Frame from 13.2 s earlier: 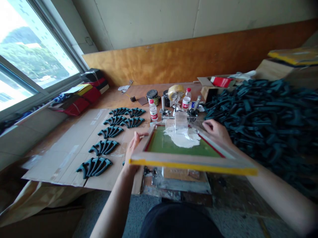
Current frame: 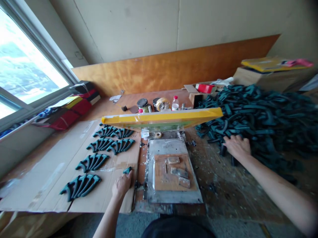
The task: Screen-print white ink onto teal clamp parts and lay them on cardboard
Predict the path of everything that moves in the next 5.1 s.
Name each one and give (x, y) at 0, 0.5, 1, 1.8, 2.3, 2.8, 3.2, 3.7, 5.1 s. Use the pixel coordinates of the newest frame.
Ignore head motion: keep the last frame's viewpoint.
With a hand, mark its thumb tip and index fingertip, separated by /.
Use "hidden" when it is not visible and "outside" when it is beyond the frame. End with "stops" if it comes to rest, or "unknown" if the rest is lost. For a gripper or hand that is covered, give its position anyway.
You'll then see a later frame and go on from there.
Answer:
screen-printing frame with green mesh: (163, 121) (163, 121) (166, 146) (165, 168) (165, 170) (163, 121) (159, 120) (159, 120) (166, 169)
clear squeegee with white ink: (165, 125) (165, 125) (165, 125) (171, 168) (165, 145) hidden hidden hidden (174, 167)
teal clamp part: (142, 171) (127, 176) stops
teal clamp part: (225, 147) (177, 159) (168, 167) hidden hidden (172, 166) (141, 176) (122, 177) (121, 179)
right hand: (227, 141)/(225, 141) (181, 160)/(176, 153) (170, 170)/(175, 168) (176, 171)/(175, 175) (166, 149)/(162, 140) (178, 162)/(181, 162) (182, 166)/(182, 166) (240, 145)/(241, 143) (176, 171)/(174, 176)

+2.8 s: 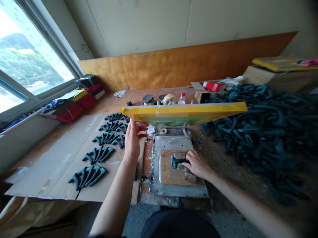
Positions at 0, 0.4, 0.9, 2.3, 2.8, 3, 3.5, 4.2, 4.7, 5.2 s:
screen-printing frame with green mesh: (179, 114) (176, 113) (176, 113) (172, 164) (174, 165) (172, 150) (169, 116) (169, 116) (178, 115) (173, 165)
clear squeegee with white ink: hidden hidden hidden (182, 163) (175, 140) (177, 128) hidden hidden hidden (176, 144)
teal clamp part: (179, 161) (148, 170) (128, 170) stops
teal clamp part: hidden hidden (256, 145) hidden hidden hidden (170, 162) (123, 176) stops
teal clamp part: hidden hidden hidden hidden hidden hidden hidden (253, 145) (177, 163) hidden
left hand: (134, 124)/(143, 125) (151, 167)/(155, 171) (136, 165)/(135, 166) (149, 167)/(147, 160) (147, 163)/(145, 156) unknown
right hand: (185, 158)/(188, 158) (190, 161)/(189, 162) (248, 144)/(249, 142) (184, 167)/(182, 171) (175, 143)/(171, 132) (191, 127)/(191, 123) (175, 168)/(176, 168) (241, 144)/(249, 145) (184, 166)/(175, 161) (179, 147)/(177, 141)

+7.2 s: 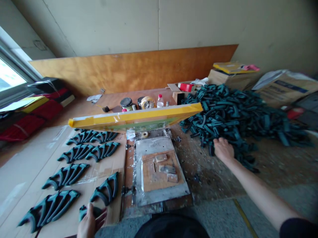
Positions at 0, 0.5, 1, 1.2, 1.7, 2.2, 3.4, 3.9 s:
screen-printing frame with green mesh: (141, 121) (141, 121) (152, 170) (153, 170) (153, 169) (155, 169) (160, 115) (160, 115)
clear squeegee with white ink: hidden hidden (137, 149) (137, 149) (139, 177) (136, 151) hidden hidden
teal clamp part: (212, 147) (170, 159) hidden hidden hidden hidden (83, 225) (84, 215)
left hand: (97, 199)/(102, 203) (107, 156)/(111, 161) (114, 165)/(122, 161) (128, 176)/(125, 167) (129, 175)/(128, 169) (123, 170)/(123, 164) (89, 213)/(97, 217) (103, 201)/(95, 203)
right hand: (216, 146)/(212, 144) (175, 157)/(172, 155) (175, 150)/(170, 147) (160, 147)/(158, 138) (165, 167)/(163, 172) (154, 143)/(151, 132) unknown

